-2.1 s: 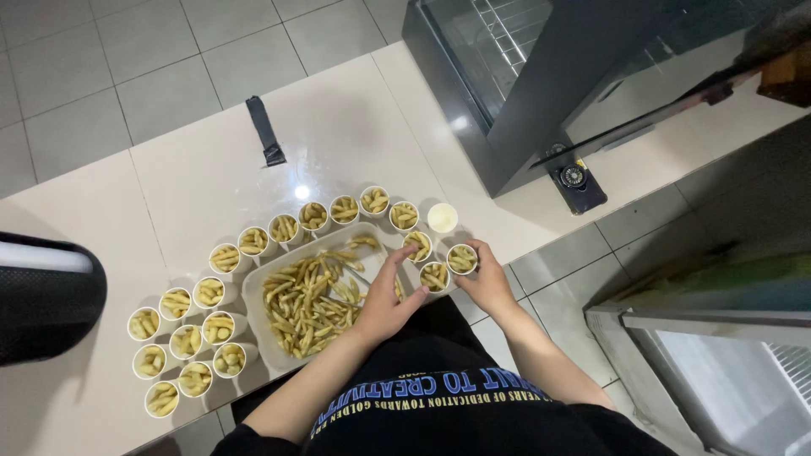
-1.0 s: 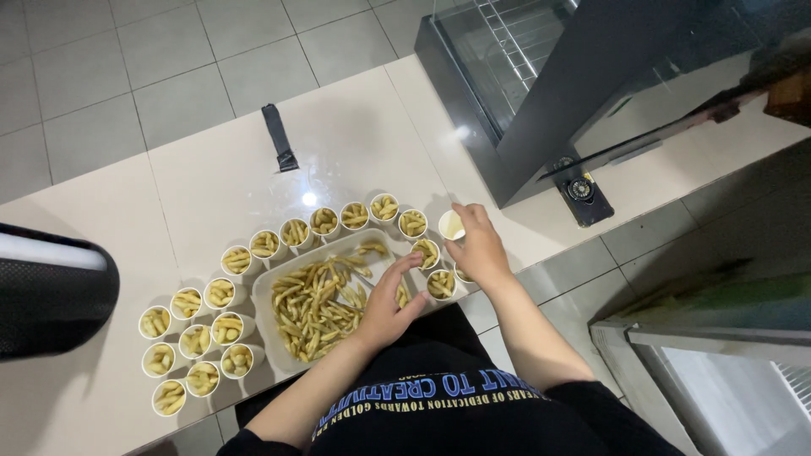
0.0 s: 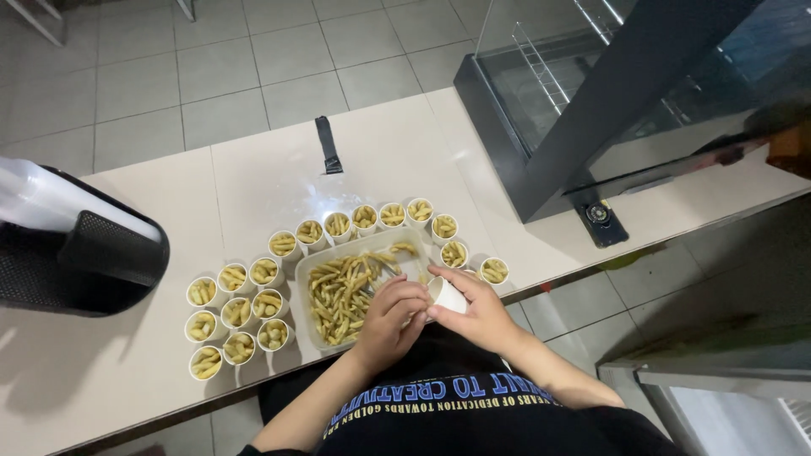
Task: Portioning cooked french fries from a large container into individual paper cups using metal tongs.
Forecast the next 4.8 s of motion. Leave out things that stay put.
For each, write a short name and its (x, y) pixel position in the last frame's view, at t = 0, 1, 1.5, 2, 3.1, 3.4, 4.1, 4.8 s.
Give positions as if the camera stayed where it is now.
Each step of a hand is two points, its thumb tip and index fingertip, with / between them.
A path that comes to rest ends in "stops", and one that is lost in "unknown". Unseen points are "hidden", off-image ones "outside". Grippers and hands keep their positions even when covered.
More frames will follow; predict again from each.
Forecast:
white paper cup: (438, 293) (419, 298) (403, 300) (391, 288) (386, 283) (380, 296) (325, 307) (322, 301)
stack of white paper cups: (451, 298) (443, 305) (437, 307) (461, 246) (448, 234) (473, 271) stops
metal tongs: (385, 266) (385, 266) (385, 266) (385, 266) (385, 266) (385, 266) (379, 323) (384, 315)
left hand: (426, 312)/(426, 307) (427, 327)/(431, 267) (425, 323)/(415, 281) (413, 304)/(397, 268) (407, 301)/(393, 263) (406, 308)/(385, 280) (353, 305)/(331, 284) (349, 295)/(324, 283)
right hand: (433, 312)/(431, 270) (430, 323)/(424, 284) (429, 330)/(423, 291) (452, 265)/(465, 228) (442, 247)/(455, 209) (438, 270)/(437, 234) (426, 308)/(428, 273) (435, 293)/(431, 277)

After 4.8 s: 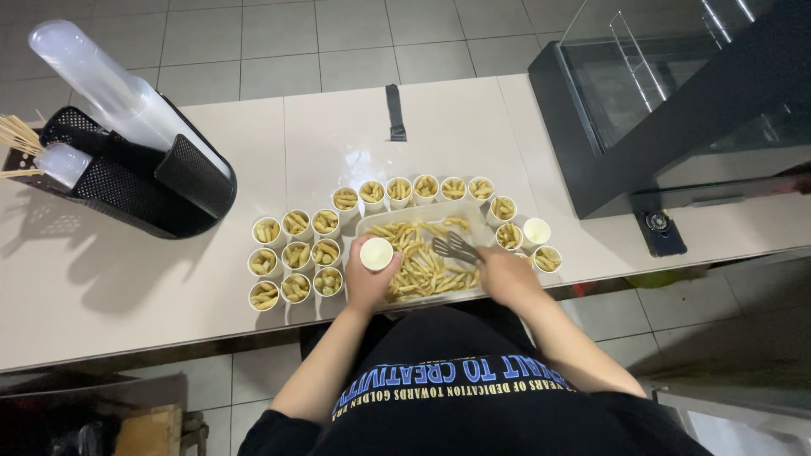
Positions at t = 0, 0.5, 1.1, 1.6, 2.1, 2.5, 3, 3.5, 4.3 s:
metal tongs: (459, 251) (442, 279) (417, 286) (424, 257) (442, 226) (457, 262) (415, 261) (413, 258) (446, 233)
right hand: (481, 265)/(477, 250) (475, 284)/(462, 280) (429, 290)/(422, 287) (445, 267)/(436, 262) (472, 250)/(465, 230) (492, 277)/(491, 277) (431, 271)/(436, 275) (432, 271)/(430, 275) (472, 252)/(471, 243)

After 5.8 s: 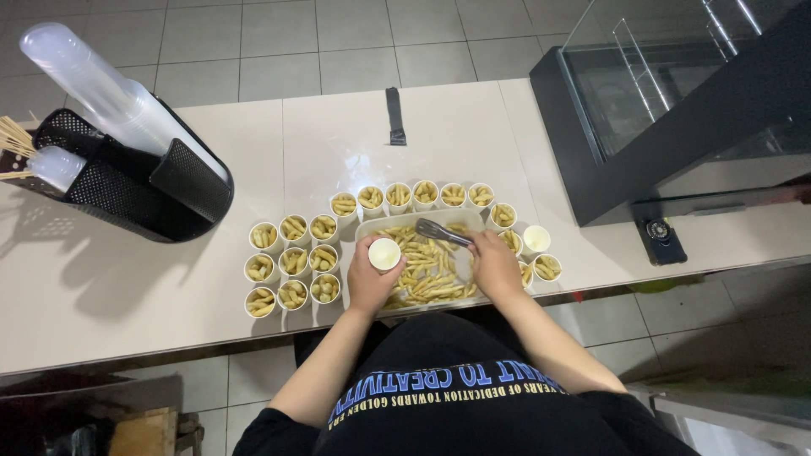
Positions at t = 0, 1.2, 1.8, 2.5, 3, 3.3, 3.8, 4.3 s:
metal tongs: (445, 233) (449, 257) (423, 284) (424, 264) (443, 232) (447, 229) (433, 246) (416, 253)
right hand: (470, 247)/(465, 236) (474, 264)/(473, 257) (439, 285)/(439, 283) (444, 266)/(440, 262) (470, 244)/(468, 232) (472, 245)/(471, 229) (457, 250)/(459, 252) (432, 257)/(431, 255)

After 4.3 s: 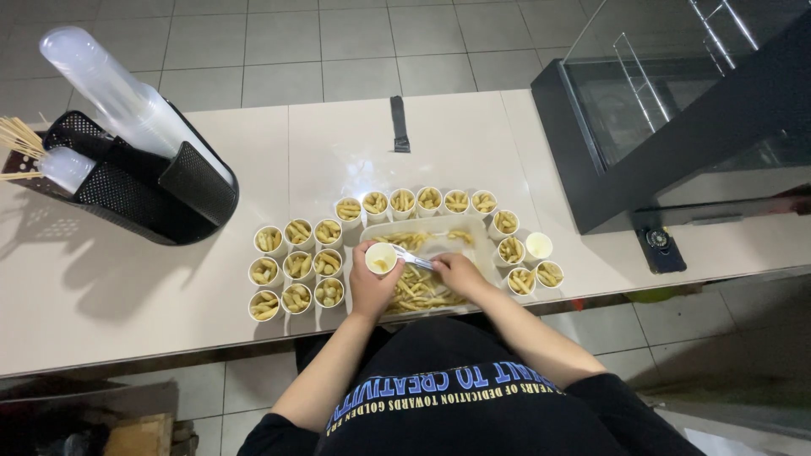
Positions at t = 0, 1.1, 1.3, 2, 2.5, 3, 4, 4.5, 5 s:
metal tongs: (417, 260) (452, 240) (431, 273) (461, 238) (437, 260) (438, 238) (444, 266) (433, 286) (416, 287)
right hand: (433, 264)/(431, 262) (478, 252)/(478, 240) (458, 278)/(452, 263) (483, 250)/(484, 240) (459, 267)/(457, 258) (469, 249)/(466, 241) (467, 280)/(471, 273) (457, 283)/(459, 284) (431, 287)/(427, 283)

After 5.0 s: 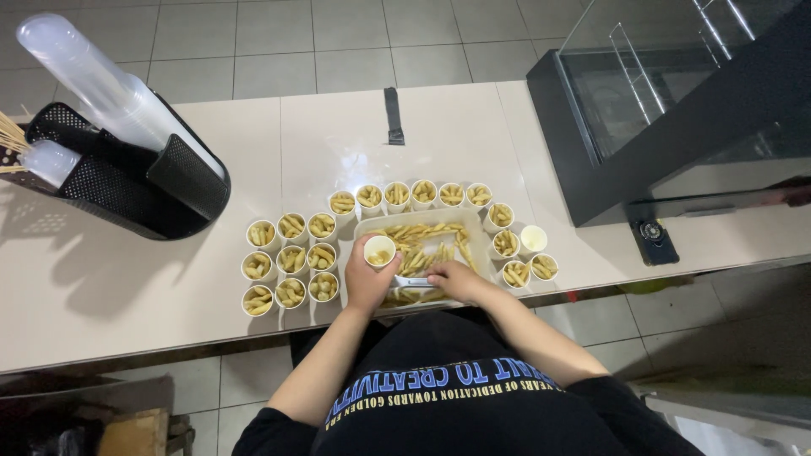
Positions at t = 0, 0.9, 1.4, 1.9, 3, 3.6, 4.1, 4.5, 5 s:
metal tongs: (413, 281) (446, 231) (456, 241) (411, 255) (444, 237) (424, 281) (413, 281) (433, 252) (455, 224)
right hand: (428, 281)/(425, 278) (474, 242)/(472, 230) (479, 251)/(483, 253) (427, 259)/(427, 257) (473, 248)/(472, 235) (449, 275)/(452, 275) (433, 279)/(430, 277) (459, 255)/(457, 251) (480, 240)/(481, 222)

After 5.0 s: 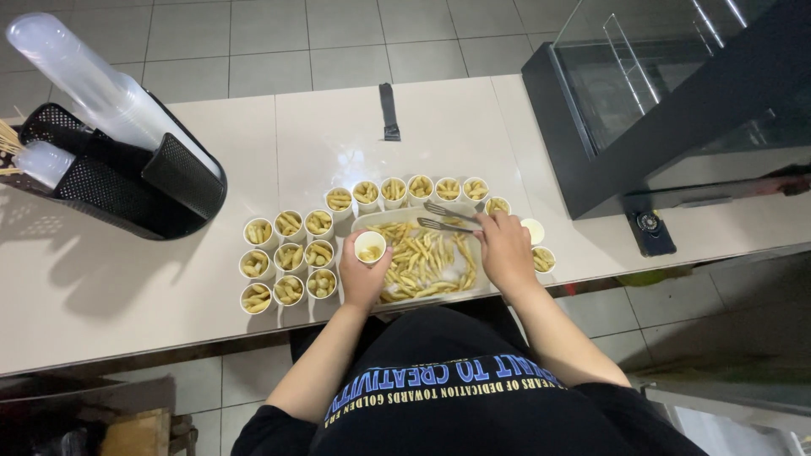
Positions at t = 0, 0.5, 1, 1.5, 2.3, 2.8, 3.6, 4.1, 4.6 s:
metal tongs: (450, 219) (420, 256) (446, 241) (426, 230) (461, 244) (417, 287) (420, 271) (442, 228) (440, 257)
right hand: (476, 235)/(476, 216) (449, 261)/(443, 250) (472, 245)/(469, 239) (462, 240)/(457, 230) (485, 249)/(491, 248) (434, 279)/(436, 279) (446, 267)/(445, 266) (472, 237)/(469, 227) (469, 257)/(472, 261)

